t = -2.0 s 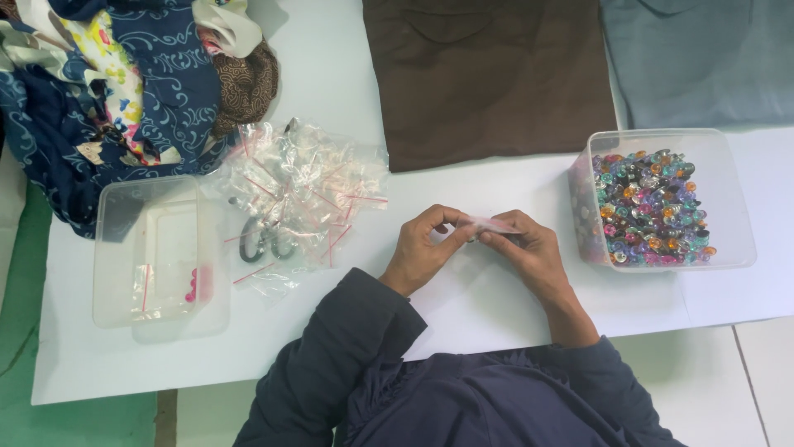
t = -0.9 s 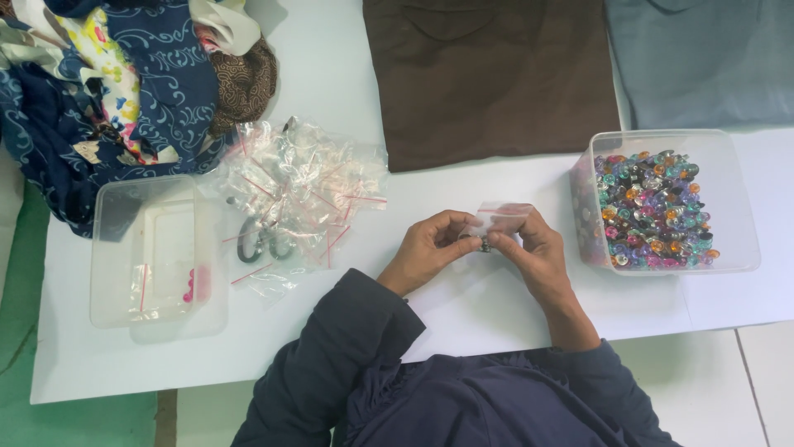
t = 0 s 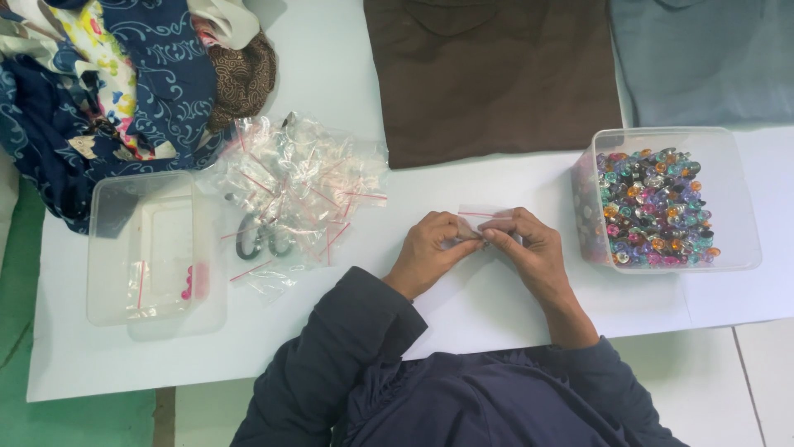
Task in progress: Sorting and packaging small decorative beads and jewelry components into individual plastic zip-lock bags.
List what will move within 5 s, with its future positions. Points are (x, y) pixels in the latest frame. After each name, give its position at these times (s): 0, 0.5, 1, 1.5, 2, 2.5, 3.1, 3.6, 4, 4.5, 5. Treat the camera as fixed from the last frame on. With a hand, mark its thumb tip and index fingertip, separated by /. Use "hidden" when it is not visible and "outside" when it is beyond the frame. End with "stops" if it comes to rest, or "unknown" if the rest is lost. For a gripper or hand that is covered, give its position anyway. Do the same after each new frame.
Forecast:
small zip-lock bag of silver beads: (483, 228) (478, 233) (478, 237) (477, 232) (476, 234) (479, 238) (474, 243) stops
left hand: (486, 243)/(476, 245) (476, 237)/(471, 236) (471, 236)/(469, 229) (468, 241)/(460, 238) (470, 246)/(463, 244) (474, 255)/(467, 250) (467, 226)/(464, 224) (465, 224)/(462, 224) (464, 223)/(463, 226) (465, 222)/(463, 224) (477, 236)/(475, 230)
right hand: (486, 232)/(484, 230) (478, 230)/(479, 234) (480, 237)/(485, 239) (479, 238)/(484, 243) (489, 231)/(488, 229) (491, 230)/(494, 225) (480, 238)/(483, 233) (497, 227)/(499, 223) (497, 226)/(498, 224) (497, 225)/(496, 223) (488, 232)/(486, 228)

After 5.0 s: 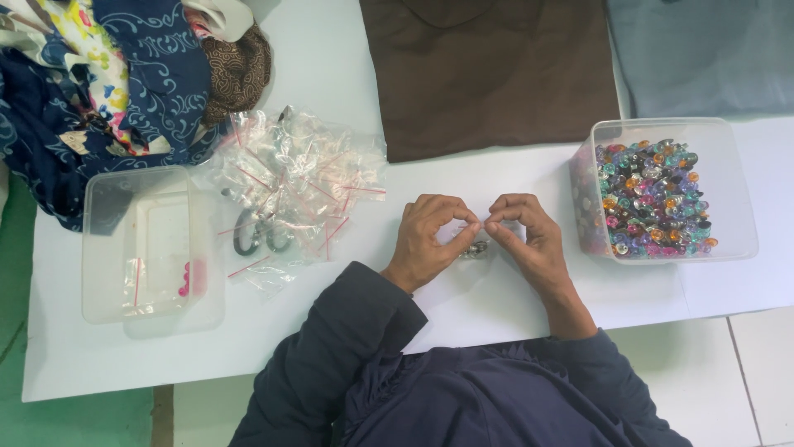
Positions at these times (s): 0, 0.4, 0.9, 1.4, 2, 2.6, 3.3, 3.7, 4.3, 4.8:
small zip-lock bag of silver beads: (474, 237) (470, 235) (474, 232) (470, 233) (463, 230) (463, 232) (478, 217) (472, 220) (268, 280) (131, 266)
left hand: (478, 229)/(475, 223) (475, 225)/(472, 222) (472, 223)/(471, 222) (474, 226)/(470, 207) (471, 224)/(462, 225) (471, 225)/(465, 204) (472, 230)/(468, 225) (464, 233)/(463, 225) (251, 278)/(261, 276) (37, 342)/(25, 324)
right hand: (489, 225)/(486, 221) (477, 231)/(478, 225) (459, 242)/(464, 234) (448, 249)/(454, 230) (458, 240)/(460, 241) (473, 231)/(469, 234) (486, 223)/(480, 223) (474, 232)/(469, 233) (296, 285)/(280, 266) (125, 266)/(103, 256)

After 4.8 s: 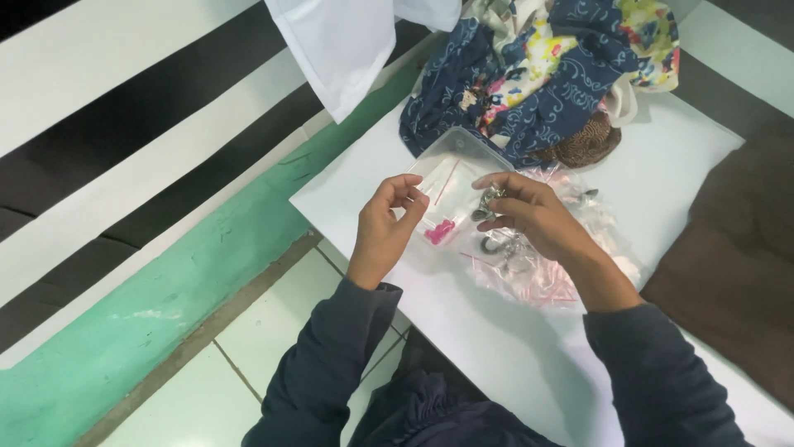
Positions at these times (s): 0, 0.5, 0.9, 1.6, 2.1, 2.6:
small zip-lock bag of silver beads: (488, 205) (442, 187) (430, 184) (438, 181) stops
left hand: (424, 200)/(419, 183) (441, 213)/(442, 207) (451, 212)/(434, 227) (421, 192)/(424, 194) (421, 193)/(427, 185) (423, 208)/(427, 192)
right hand: (490, 203)/(477, 185) (460, 183)/(445, 186) (442, 178)/(430, 173) (456, 207)/(448, 191) (450, 201)/(443, 189) (454, 189)/(450, 187)

